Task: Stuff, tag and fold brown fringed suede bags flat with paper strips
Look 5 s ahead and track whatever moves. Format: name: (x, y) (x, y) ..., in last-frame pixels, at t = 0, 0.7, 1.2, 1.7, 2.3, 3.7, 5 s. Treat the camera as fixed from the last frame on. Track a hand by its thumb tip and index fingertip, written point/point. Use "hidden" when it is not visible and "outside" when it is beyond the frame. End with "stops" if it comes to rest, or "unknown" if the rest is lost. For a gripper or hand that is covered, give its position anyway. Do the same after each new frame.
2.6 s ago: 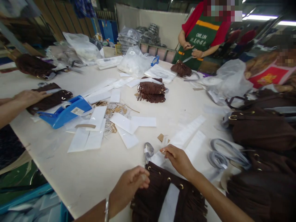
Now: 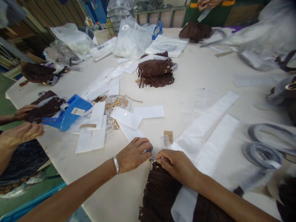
brown paper hang tag with string: (168, 137) (168, 137) (167, 137) (167, 136) (167, 137) (165, 139) (158, 165)
right hand: (161, 159)/(159, 161) (158, 157)/(155, 160) (158, 156)/(156, 159) (157, 156)/(155, 159) (156, 157)/(154, 159) (157, 157)/(156, 160) (184, 156)/(183, 161)

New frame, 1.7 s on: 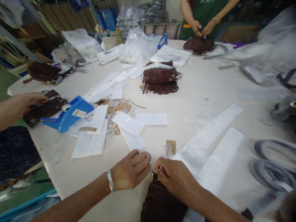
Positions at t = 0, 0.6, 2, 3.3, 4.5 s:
brown paper hang tag with string: (171, 147) (171, 147) (169, 150) (163, 180) (158, 157)
left hand: (146, 170)/(149, 166) (145, 169)/(149, 165) (151, 174)/(150, 169) (146, 171)/(147, 170) (148, 174)/(148, 177)
right hand: (160, 168)/(157, 171) (159, 169)/(156, 172) (160, 169)/(158, 172) (192, 174)/(191, 178) (161, 166)/(159, 170)

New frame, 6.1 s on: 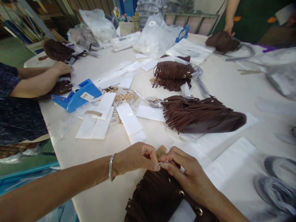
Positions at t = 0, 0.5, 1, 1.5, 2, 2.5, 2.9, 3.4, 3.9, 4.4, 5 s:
brown paper hang tag with string: (161, 152) (157, 155) (157, 153) (155, 155) (155, 154) (156, 155) (155, 156) (155, 155) (155, 155) (155, 155) (151, 157)
coiled strap in translucent wrap: hidden hidden hidden hidden (140, 143) (142, 143) (142, 141) (143, 139) (143, 139) (144, 138) (139, 142)
left hand: (161, 170)/(154, 166) (156, 159)/(153, 161) (155, 159)/(151, 162) (150, 160)/(149, 159) (145, 161)/(148, 159) (145, 160)/(146, 159) (146, 161)/(147, 158) (145, 162)/(149, 158) (143, 157)/(146, 157) (144, 157)/(147, 156) (142, 158)/(147, 156)
right hand: (165, 165)/(161, 165) (163, 159)/(159, 161) (163, 157)/(161, 161) (160, 159)/(157, 161) (160, 158)/(158, 160) (160, 158)/(156, 160) (159, 157)/(156, 159) (160, 155)/(157, 157) (159, 157)/(155, 159) (157, 157)/(154, 160) (156, 158)/(152, 162)

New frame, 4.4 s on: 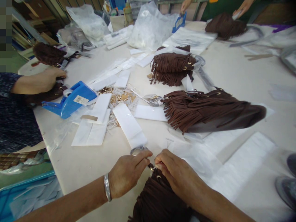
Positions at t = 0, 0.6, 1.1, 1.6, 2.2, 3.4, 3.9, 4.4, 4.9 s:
brown paper hang tag with string: (157, 162) (153, 164) (149, 171) (145, 175) (147, 171) (143, 178) (139, 180) (142, 178) (142, 190)
coiled strap in translucent wrap: (139, 152) (134, 155) (116, 176) stops
left hand: (145, 165)/(148, 163) (143, 165)/(149, 162) (145, 175)/(148, 175) (136, 179)/(135, 184) (150, 176)/(150, 168) (139, 176)/(150, 169) (139, 177)/(144, 159) (144, 182)/(144, 161) (148, 184)/(147, 158)
right hand: (160, 164)/(157, 167) (159, 165)/(154, 169) (157, 170)/(152, 172) (158, 173)/(151, 164) (152, 171)/(153, 176) (169, 159)/(158, 144) (153, 199)/(147, 169) (154, 173)/(149, 173) (148, 194)/(145, 190)

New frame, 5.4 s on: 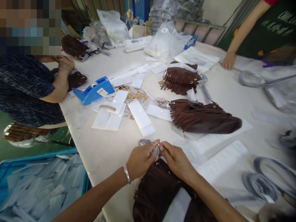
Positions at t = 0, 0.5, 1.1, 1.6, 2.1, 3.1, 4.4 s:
brown fringed suede bag: (170, 196) (170, 196) (170, 196) outside outside stops
brown paper hang tag with string: (157, 151) (151, 157) (120, 146) (144, 154) stops
coiled strap in translucent wrap: (145, 144) (145, 144) (145, 144) (145, 144) (145, 144) (164, 156) (172, 172)
left hand: (156, 156)/(160, 143) (150, 158)/(150, 158) (129, 150)/(128, 152) (139, 181)/(145, 166) (158, 189)/(171, 177) (164, 172)/(163, 162) (169, 179)/(167, 181)
right hand: (162, 151)/(159, 152) (172, 159)/(165, 159) (163, 172)/(159, 159) (200, 211)/(195, 185) (192, 181)/(185, 176) (164, 161)/(160, 149) (177, 180)/(175, 169)

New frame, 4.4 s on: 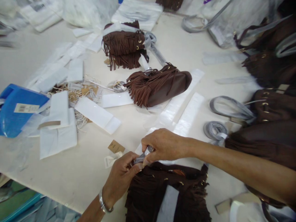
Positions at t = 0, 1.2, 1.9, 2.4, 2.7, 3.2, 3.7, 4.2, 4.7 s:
brown fringed suede bag: (167, 194) (167, 194) (169, 202) (171, 204) (170, 205) (168, 207) (168, 203) (162, 204) (165, 201)
coiled strap in translucent wrap: (145, 154) (152, 159) (151, 163) (149, 167) hidden hidden hidden hidden hidden
left hand: (143, 164)/(143, 165) (142, 168)/(141, 165) (144, 173)/(147, 163) (149, 183)/(155, 183) (152, 179)/(159, 177) (150, 177)/(155, 176) (157, 175)/(154, 173) (156, 170)/(149, 169) (152, 173)/(152, 167)
right hand: (147, 162)/(145, 152) (163, 160)/(155, 156) (162, 164)/(158, 161) (161, 177)/(157, 170) (158, 178)/(155, 180) (183, 187)/(182, 190) (192, 188)/(190, 191) (181, 177)/(184, 173) (215, 174)/(210, 162)

